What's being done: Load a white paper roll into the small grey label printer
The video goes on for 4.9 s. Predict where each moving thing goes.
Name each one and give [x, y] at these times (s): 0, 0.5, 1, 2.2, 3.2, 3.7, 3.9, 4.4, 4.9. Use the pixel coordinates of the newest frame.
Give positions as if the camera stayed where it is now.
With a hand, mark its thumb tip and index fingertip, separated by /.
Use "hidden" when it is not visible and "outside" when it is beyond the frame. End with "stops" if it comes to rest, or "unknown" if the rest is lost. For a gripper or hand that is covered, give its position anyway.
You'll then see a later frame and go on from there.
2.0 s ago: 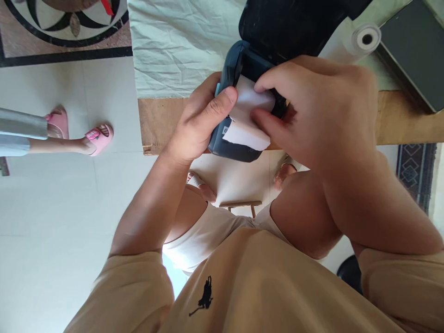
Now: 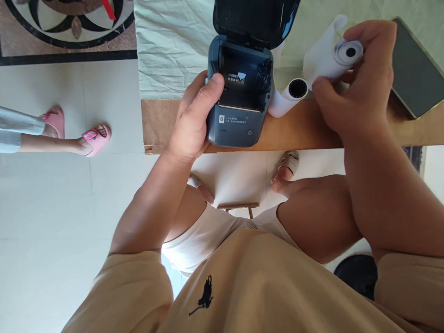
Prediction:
thick white paper roll with small core: [334, 58] [333, 71] hidden [262, 65] [241, 98] [246, 104] [247, 124] [242, 126] [242, 126]
left hand: [205, 67]/[227, 89] [208, 66]/[229, 89] [188, 64]/[228, 89] [204, 80]/[226, 89] [236, 130]/[223, 47] [232, 140]/[226, 50] [231, 127]/[223, 45] [220, 108]/[231, 70] [227, 111]/[233, 69]
right hand: [324, 95]/[338, 44] [314, 93]/[327, 59] unknown

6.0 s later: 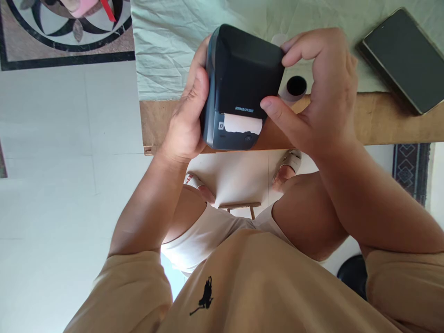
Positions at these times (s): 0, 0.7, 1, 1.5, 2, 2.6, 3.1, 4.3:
thick white paper roll with small core: [243, 124] [243, 124] [243, 124] [243, 124] [243, 124] [249, 105] [380, 61] [363, 63]
right hand: [263, 101]/[282, 71] [250, 119]/[273, 68] [249, 121]/[275, 67] [276, 98]/[286, 75] [294, 81]/[293, 82] [254, 116]/[252, 82] [365, 52]/[364, 36] [279, 111]/[287, 82]

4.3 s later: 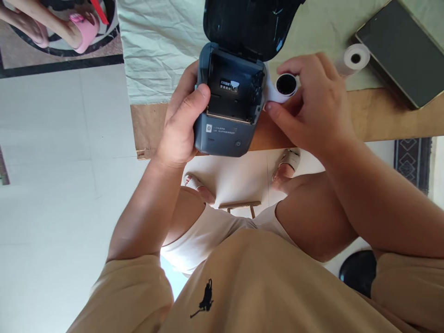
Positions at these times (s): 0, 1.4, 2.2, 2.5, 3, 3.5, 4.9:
small grey label printer: [230, 96] [230, 97] [228, 99] [223, 102] [225, 102] [226, 99] [228, 100]
thin paper roll with wide black core: [280, 89] [287, 100] [257, 59] [238, 72] [236, 94] [226, 101] [226, 126]
left hand: [204, 95]/[227, 67] [209, 94]/[229, 71] [205, 94]/[232, 56] [205, 99]/[223, 63] [203, 106]/[218, 76] [191, 96]/[211, 44] [208, 116]/[213, 60]
right hand: [270, 111]/[277, 82] [275, 118]/[273, 81] [258, 90]/[261, 52] [247, 93]/[245, 71] [239, 95]/[233, 91] [228, 137]/[227, 127] [233, 114]/[238, 60]

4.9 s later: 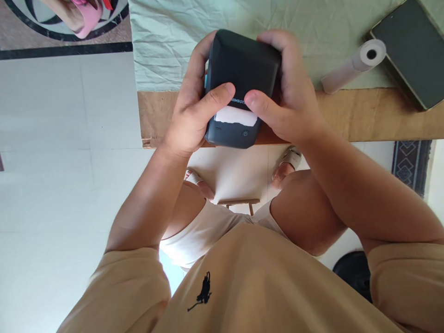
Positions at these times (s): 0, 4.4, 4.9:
small grey label printer: [241, 88] [235, 80] [236, 79]
thin paper roll with wide black core: [236, 116] [327, 51] [297, 66]
left hand: [220, 103]/[228, 46] [202, 50]/[225, 64] [197, 52]/[230, 60]
right hand: [246, 102]/[253, 47] [308, 36]/[315, 33] [277, 84]/[289, 53]

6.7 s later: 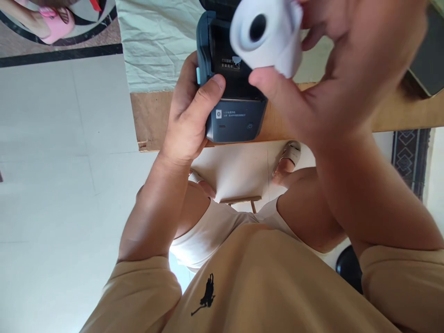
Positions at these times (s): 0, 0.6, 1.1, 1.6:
thick white paper roll with small core: hidden [233, 73] [236, 88] [240, 115]
left hand: [218, 67]/[229, 57] [213, 65]/[231, 68] [237, 104]/[224, 30] [235, 117]/[223, 32]

